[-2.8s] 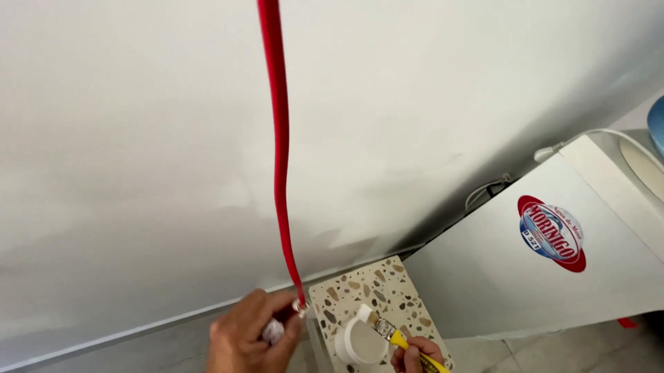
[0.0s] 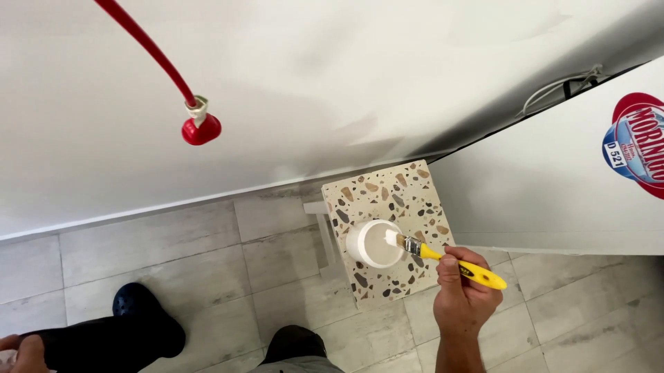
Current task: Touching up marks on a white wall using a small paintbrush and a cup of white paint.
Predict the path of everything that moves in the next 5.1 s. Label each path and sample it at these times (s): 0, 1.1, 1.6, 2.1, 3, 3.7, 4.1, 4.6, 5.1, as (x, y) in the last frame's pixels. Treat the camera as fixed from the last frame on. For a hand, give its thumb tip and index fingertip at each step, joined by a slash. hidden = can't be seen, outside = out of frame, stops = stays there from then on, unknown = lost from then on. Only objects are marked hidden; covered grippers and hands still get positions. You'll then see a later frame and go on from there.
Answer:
yellow-handled paintbrush: (432, 254) (438, 256) (444, 254) (446, 254) (443, 254) (443, 258) (440, 259) stops
left hand: (31, 338)/(16, 336) (38, 341)/(26, 337) (37, 340)/(30, 338) (36, 343)/(25, 340) (34, 341)/(26, 341) (37, 343)/(27, 342) (37, 345)/(27, 343) (34, 346)/(23, 346) (37, 347)/(23, 346)
right hand: (448, 256)/(447, 252) (469, 251)/(460, 259) (483, 245)/(463, 259) (484, 245)/(463, 257) (467, 251)/(458, 254) (469, 247)/(454, 260) (464, 248)/(452, 260) (463, 248)/(452, 262) (470, 247)/(448, 264)

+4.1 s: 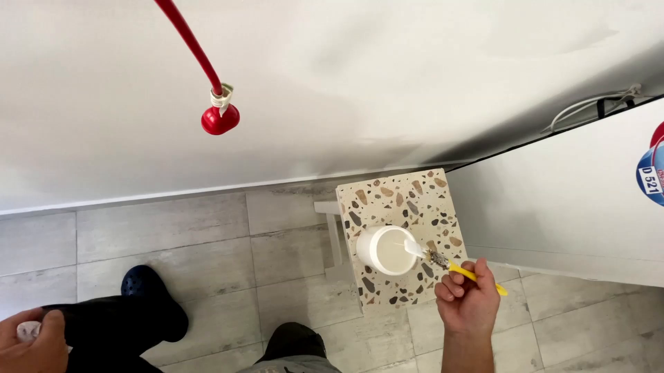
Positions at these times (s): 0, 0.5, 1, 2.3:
right hand: (480, 259)/(467, 271) (479, 260)/(467, 273) (487, 259)/(462, 275) (462, 262)/(457, 265)

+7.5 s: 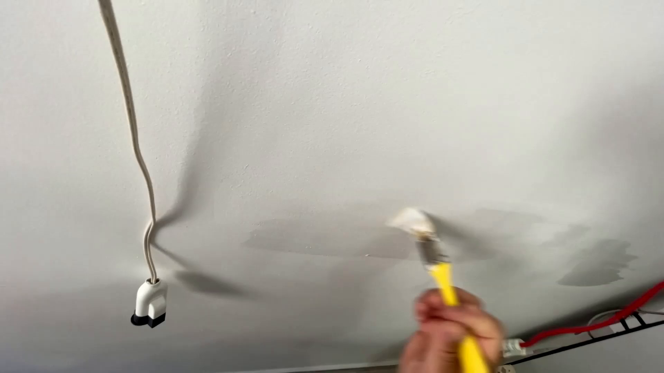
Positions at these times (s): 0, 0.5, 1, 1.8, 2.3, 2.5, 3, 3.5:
yellow-handled paintbrush: (443, 278) (293, 273) (500, 268) (374, 261) (330, 263) (188, 289) (408, 305) (226, 319)
right hand: (437, 312)/(445, 314) (289, 323)/(276, 327) (523, 304)/(514, 296) (389, 297)/(385, 286) (309, 305)/(309, 291) (176, 347)/(180, 326) (402, 339)/(405, 331) outside/(218, 352)

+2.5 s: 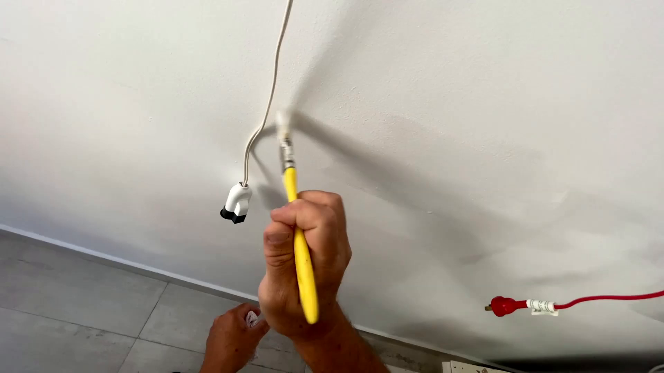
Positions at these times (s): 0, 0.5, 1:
yellow-handled paintbrush: (292, 186) (468, 265) (308, 227)
right hand: (280, 227)/(278, 217) (456, 292)/(457, 290) (296, 267)/(295, 254)

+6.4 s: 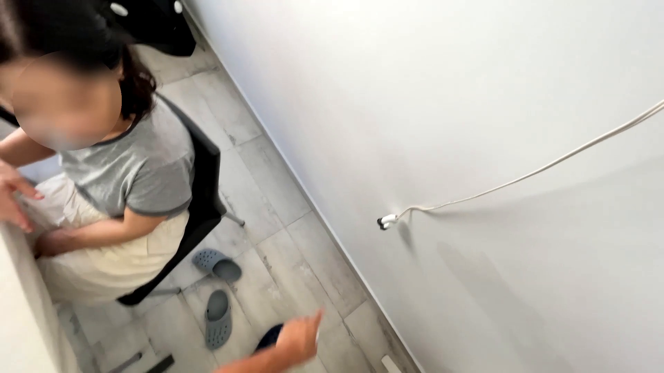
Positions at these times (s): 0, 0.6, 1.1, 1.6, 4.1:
left hand: (312, 338)/(320, 312) (340, 196)/(361, 168) (309, 161)/(320, 130) outside outside

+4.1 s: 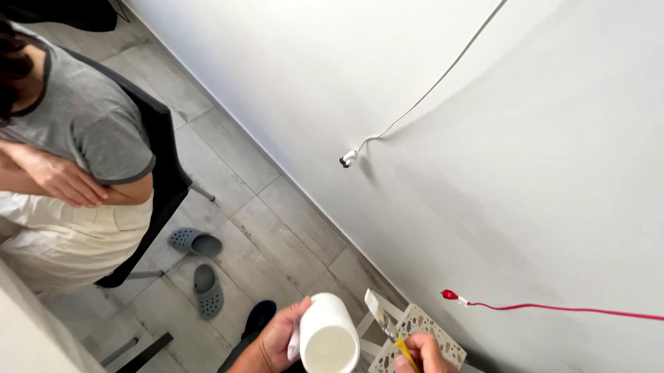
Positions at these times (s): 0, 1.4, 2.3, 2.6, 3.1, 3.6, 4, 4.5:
yellow-handled paintbrush: hidden (333, 335) (383, 344) (391, 341) (388, 343) (377, 348) (372, 347) (367, 342)
white paint cup: (329, 335) (320, 331) (332, 317) (330, 314) (328, 314) (320, 312) (312, 310) (313, 296)
crumpled white tissue: (294, 343) (289, 353) (294, 338) (294, 335) (290, 334) (282, 334) (274, 333) (274, 315)
left hand: (310, 300)/(333, 311) (296, 298)/(316, 304) (300, 287)/(316, 288) (298, 284)/(315, 288) (295, 284)/(311, 287) (286, 283)/(304, 285) (279, 280)/(298, 283) (280, 267)/(297, 272)

